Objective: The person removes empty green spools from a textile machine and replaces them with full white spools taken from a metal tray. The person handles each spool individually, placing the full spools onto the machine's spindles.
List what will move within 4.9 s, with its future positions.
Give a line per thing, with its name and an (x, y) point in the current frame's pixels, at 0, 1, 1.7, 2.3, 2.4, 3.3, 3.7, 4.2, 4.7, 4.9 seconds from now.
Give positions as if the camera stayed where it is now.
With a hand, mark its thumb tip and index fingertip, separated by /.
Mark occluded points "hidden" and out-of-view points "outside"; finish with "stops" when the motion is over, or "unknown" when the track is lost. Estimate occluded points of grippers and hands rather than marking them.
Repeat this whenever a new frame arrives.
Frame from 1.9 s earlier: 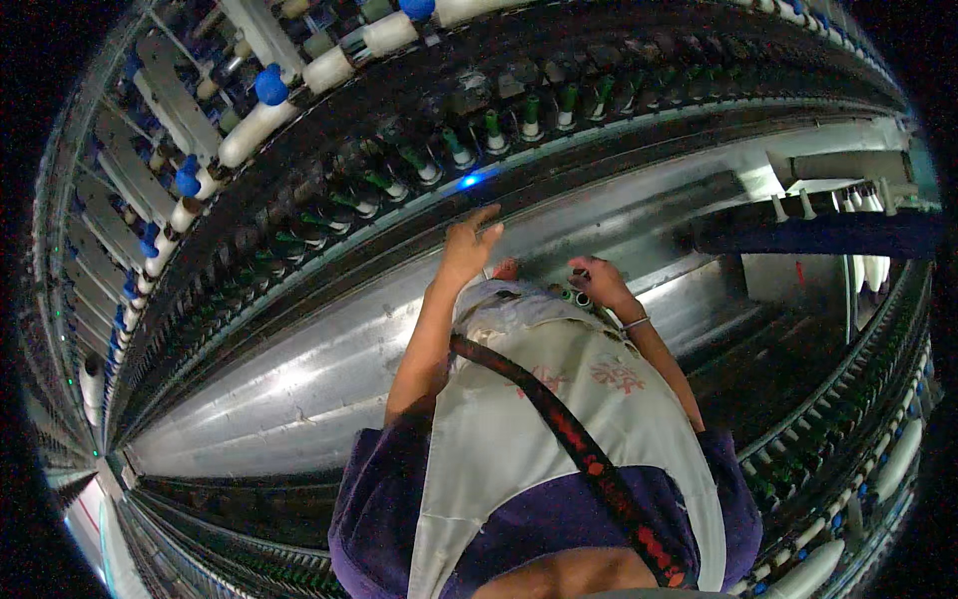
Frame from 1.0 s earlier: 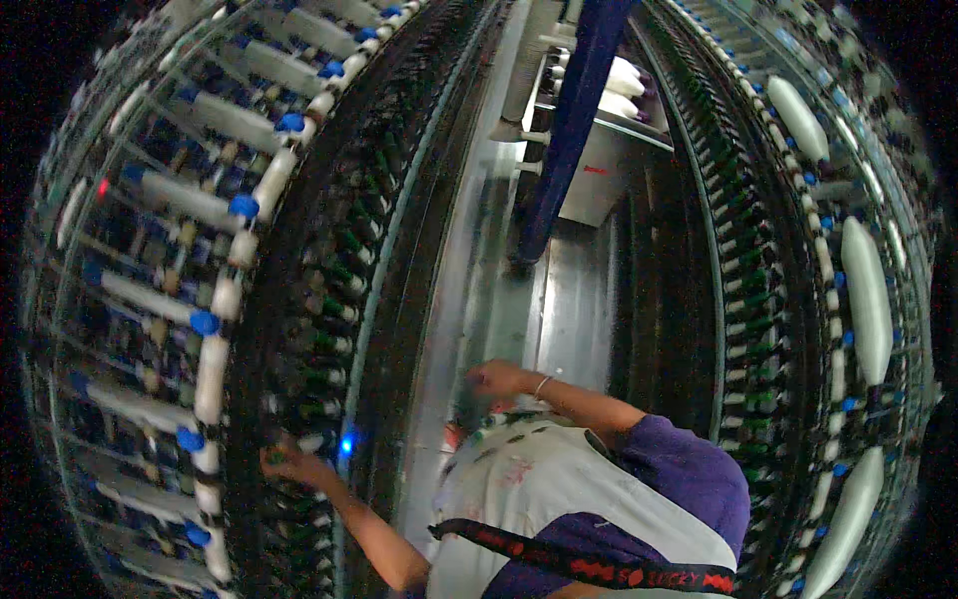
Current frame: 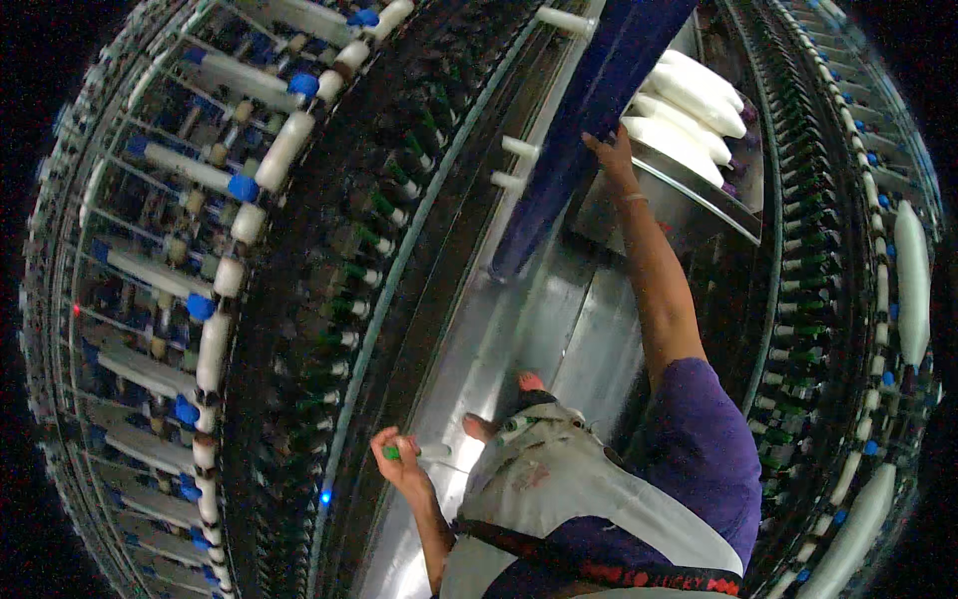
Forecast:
green bobbin with white yarn: (416, 451) outside outside outside outside (319, 583) (252, 598) (271, 570) outside outside
metal spool cart: (671, 177) (480, 488) stops
left hand: (401, 437)/(393, 431) (305, 586)/(310, 585) (323, 582)/(326, 576) (384, 556)/(373, 548) (388, 569)/(377, 563) (331, 556)/(328, 554) (286, 489)/(274, 487) (326, 456)/(288, 458) (370, 489)/(333, 479) (371, 492)/(345, 476)
right hand: (585, 132)/(607, 114) (347, 550)/(337, 548) (323, 556)/(328, 554) (293, 447)/(295, 443) (319, 435)/(322, 435) (337, 469)/(327, 467) (360, 510)/(364, 501) (230, 532)/(235, 528) (304, 471)/(304, 467) (304, 521)/(305, 517)

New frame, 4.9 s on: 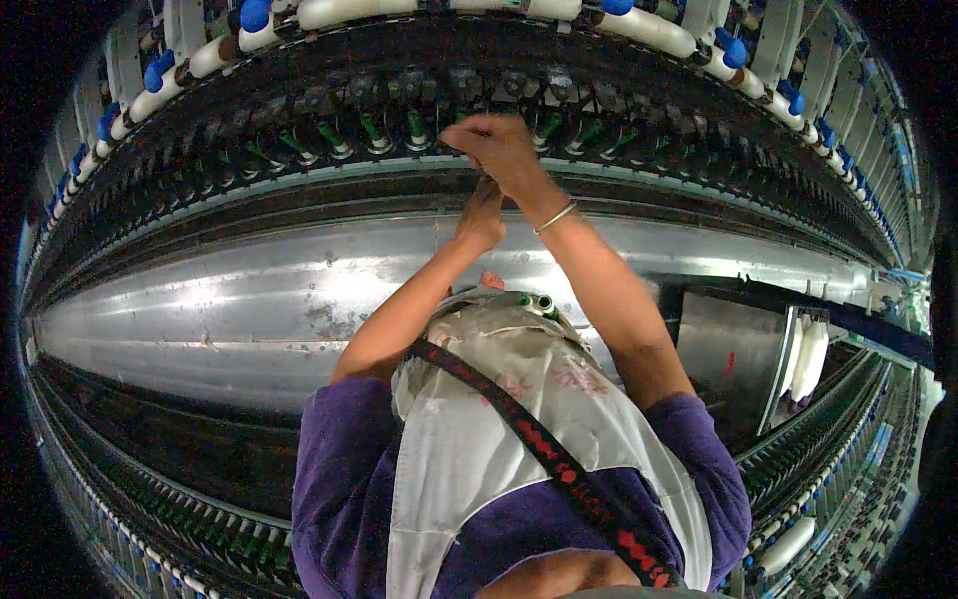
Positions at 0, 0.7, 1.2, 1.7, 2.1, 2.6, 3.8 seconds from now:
thin wooden stick: hidden hidden hidden hidden (623, 73) (611, 68) outside
left hand: (494, 220)/(503, 181) (557, 99)/(530, 51) (482, 238)/(484, 201) (476, 258)/(481, 227) (466, 267)/(469, 239) (460, 268)/(463, 238) (440, 272)/(443, 241)
right hand: (458, 147)/(456, 146) outside (623, 203)/(635, 96) (915, 335)/(910, 348) (608, 81)/(614, 57) (585, 38)/(589, 15) outside

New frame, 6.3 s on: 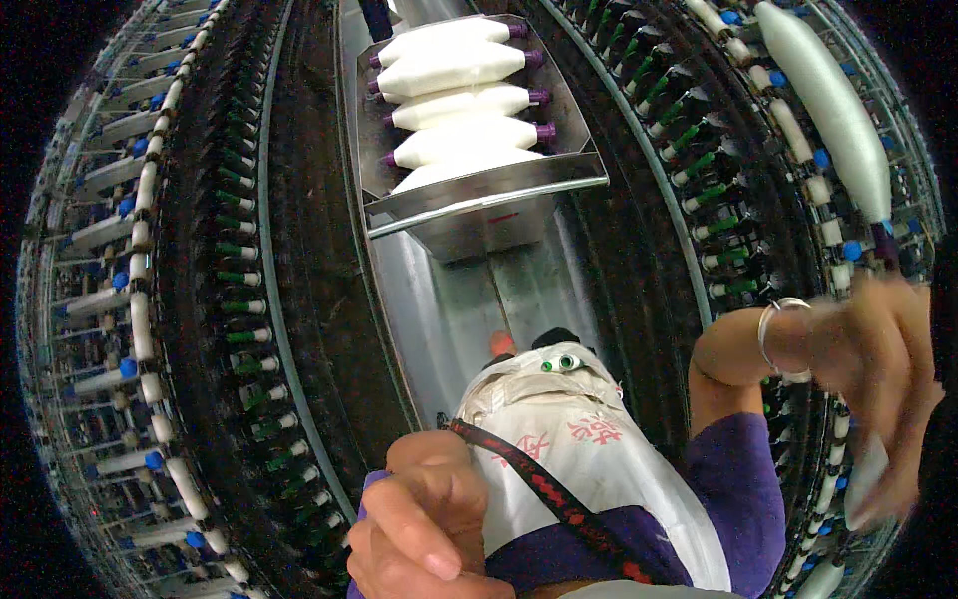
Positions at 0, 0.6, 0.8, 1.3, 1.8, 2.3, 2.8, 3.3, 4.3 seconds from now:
metal spool cart: (479, 165) (479, 165) (479, 165) (479, 165) (479, 165) (479, 165) (477, 145) (477, 148) (478, 84)
full white spool with purple core: (452, 69) (448, 72) (442, 81) (442, 86) (447, 72) outside outside stops
full white spool with purple core: (467, 169) (467, 169) (467, 169) (467, 169) (467, 169) (467, 169) (467, 169) (467, 169) (405, 200)
left hand: outside (494, 122)/(495, 105) (506, 115)/(503, 118) (449, 94)/(460, 102) (439, 115)/(462, 109) (576, 74)/(565, 35) (444, 215)/(436, 205) (448, 195)/(441, 196) (456, 123)/(497, 108)

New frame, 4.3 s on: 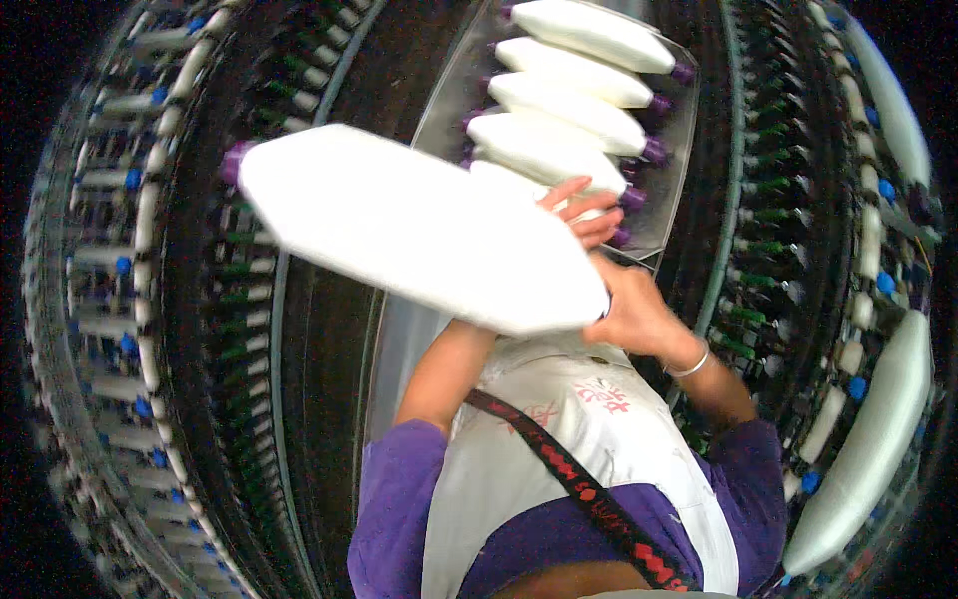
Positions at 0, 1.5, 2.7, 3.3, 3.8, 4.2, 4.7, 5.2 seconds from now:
full white spool with purple core: (424, 229) (290, 521) (329, 569) (286, 558) (320, 580) (330, 576) outside outside
left hand: (517, 184)/(583, 176) (328, 572)/(314, 581) (349, 545)/(349, 542) (386, 521)/(389, 506) outside/(320, 591) outside/(327, 582) (319, 578)/(314, 572) (390, 540)/(392, 531)
right hand: (579, 324)/(574, 270) (345, 542)/(358, 537) (331, 554)/(325, 551) (285, 557)/(311, 563) (319, 545)/(300, 542) (329, 565)/(334, 562) (254, 598)/(240, 595) outside

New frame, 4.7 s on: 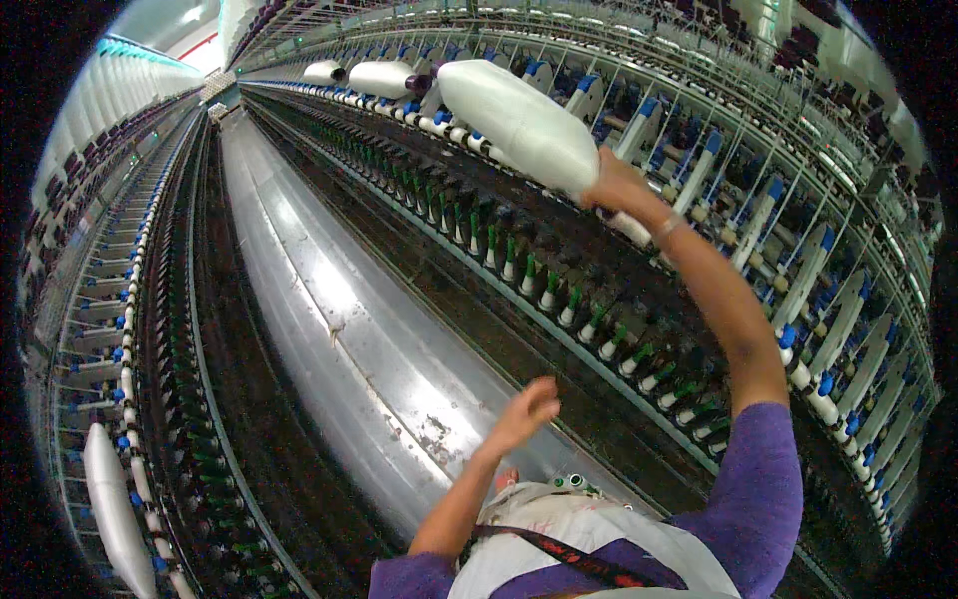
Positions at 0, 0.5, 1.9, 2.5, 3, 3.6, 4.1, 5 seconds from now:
full white spool with purple core: (518, 126) (514, 83) hidden hidden hidden hidden hidden (630, 170)
left hand: (553, 412)/(547, 385) (503, 501)/(507, 499) outside outside outside unknown
right hand: (582, 199)/(594, 164) (555, 137)/(563, 120) outside outside unknown

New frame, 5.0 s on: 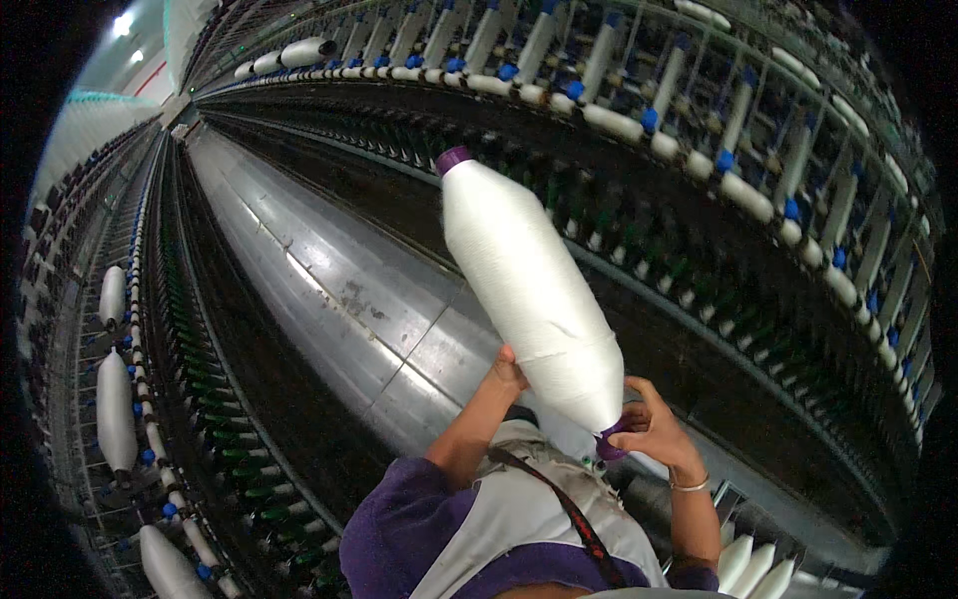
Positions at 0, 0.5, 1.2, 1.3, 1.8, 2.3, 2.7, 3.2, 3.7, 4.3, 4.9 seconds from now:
full white spool with purple core: (530, 295) (393, 75) (384, 33) (401, 33) stops
full white spool with purple core: (710, 585) (710, 585) (710, 585) (710, 585) (710, 585) (702, 553) (727, 556) (809, 570) (832, 456) (838, 326) (651, 153)
left hand: (505, 349)/(553, 312) (383, 95)/(409, 92) (438, 299)/(436, 310) (445, 296)/(443, 307) (607, 340)/(613, 333) (652, 428)/(665, 424) (673, 536)/(684, 538) (816, 439)/(836, 487) (835, 478)/(842, 417) (839, 410)/(825, 293) (661, 199)/(650, 162)
right hand: (609, 439)/(619, 383) (463, 128)/(474, 97) (387, 69)/(396, 57) (393, 108)/(399, 86) (705, 532)/(709, 533) outside outside (727, 592)/(729, 565) (763, 521)/(800, 530) (773, 434)/(806, 419) (738, 297)/(763, 256)

